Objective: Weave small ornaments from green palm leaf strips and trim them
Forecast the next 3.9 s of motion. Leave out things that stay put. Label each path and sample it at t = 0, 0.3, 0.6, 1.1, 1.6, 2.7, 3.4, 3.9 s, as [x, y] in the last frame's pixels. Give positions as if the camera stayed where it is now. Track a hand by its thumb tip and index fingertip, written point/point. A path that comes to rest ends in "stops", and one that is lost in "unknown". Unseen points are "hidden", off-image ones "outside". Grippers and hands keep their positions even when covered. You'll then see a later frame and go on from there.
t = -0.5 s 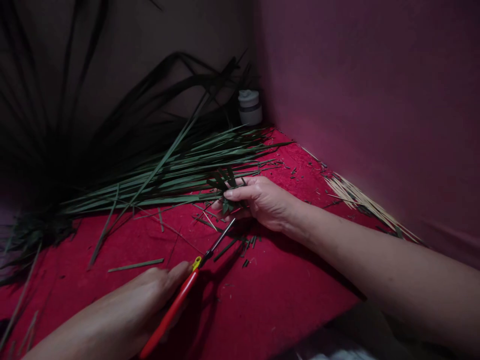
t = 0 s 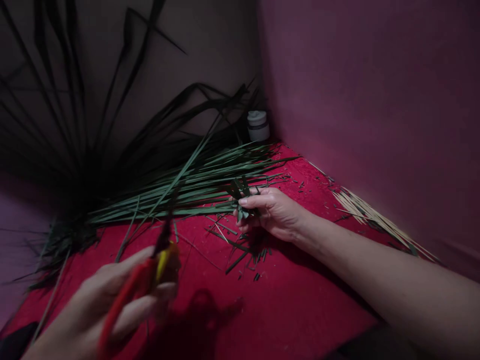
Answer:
red and yellow handled scissors: hidden hidden [181, 190] [199, 180] [207, 179] [214, 228] [229, 246] [231, 244]
woven green palm leaf ornament: [242, 201] [246, 207] [246, 213] [243, 198] [244, 191] [259, 175] [264, 179] [263, 181]
right hand: [240, 204]/[243, 206] [250, 211]/[242, 213] [250, 214]/[248, 216] [248, 179]/[238, 191] [243, 188]/[244, 183] [257, 179]/[264, 165] [254, 185]/[258, 173] [253, 185]/[261, 172]

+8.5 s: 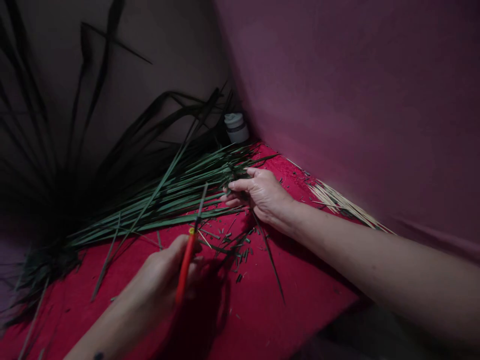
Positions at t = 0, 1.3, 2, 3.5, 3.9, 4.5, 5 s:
red and yellow handled scissors: hidden [168, 220] [142, 221] hidden [169, 281] [162, 250] [157, 227]
woven green palm leaf ornament: [237, 183] [199, 240] [207, 223] [219, 208] [219, 209] [217, 216] [214, 249]
right hand: [230, 186]/[235, 173] [204, 223]/[192, 237] [211, 215]/[214, 207] [221, 206]/[226, 194] [222, 208]/[226, 194] [222, 213]/[222, 207] [209, 242]/[216, 239]

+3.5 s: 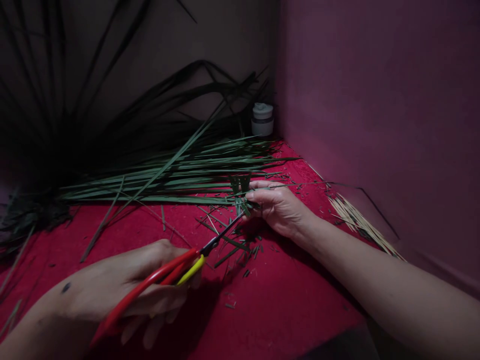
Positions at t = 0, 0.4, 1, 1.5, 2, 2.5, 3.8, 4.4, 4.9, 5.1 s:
red and yellow handled scissors: hidden [182, 262] [180, 227] [178, 202] [197, 206] [200, 207] [201, 207] [190, 204] [196, 204] [195, 204]
woven green palm leaf ornament: [243, 198] [242, 199] [240, 206] [233, 239] [237, 241] [239, 244] [238, 244] [238, 236] [234, 237] [233, 237]
right hand: [247, 196]/[252, 185] [247, 198]/[250, 185] [247, 204]/[246, 197] [230, 231]/[235, 229] [226, 240]/[233, 230] [232, 240]/[239, 236] [229, 242]/[238, 235] [230, 234]/[241, 228] [226, 237]/[236, 224] [227, 230]/[235, 225]

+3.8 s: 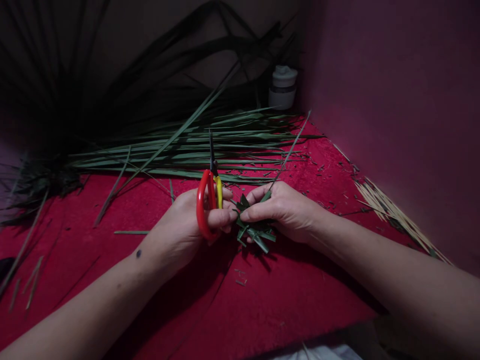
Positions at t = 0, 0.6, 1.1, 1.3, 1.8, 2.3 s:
red and yellow handled scissors: [211, 180] [200, 175] [206, 176] stops
woven green palm leaf ornament: [252, 222] [252, 214] [247, 214] stops
left hand: [238, 215]/[235, 195] [230, 209]/[224, 191] stops
right hand: [243, 220]/[252, 213] [244, 211]/[255, 206] [240, 214]/[250, 201] [241, 206]/[249, 202] [246, 187]/[242, 199] unknown

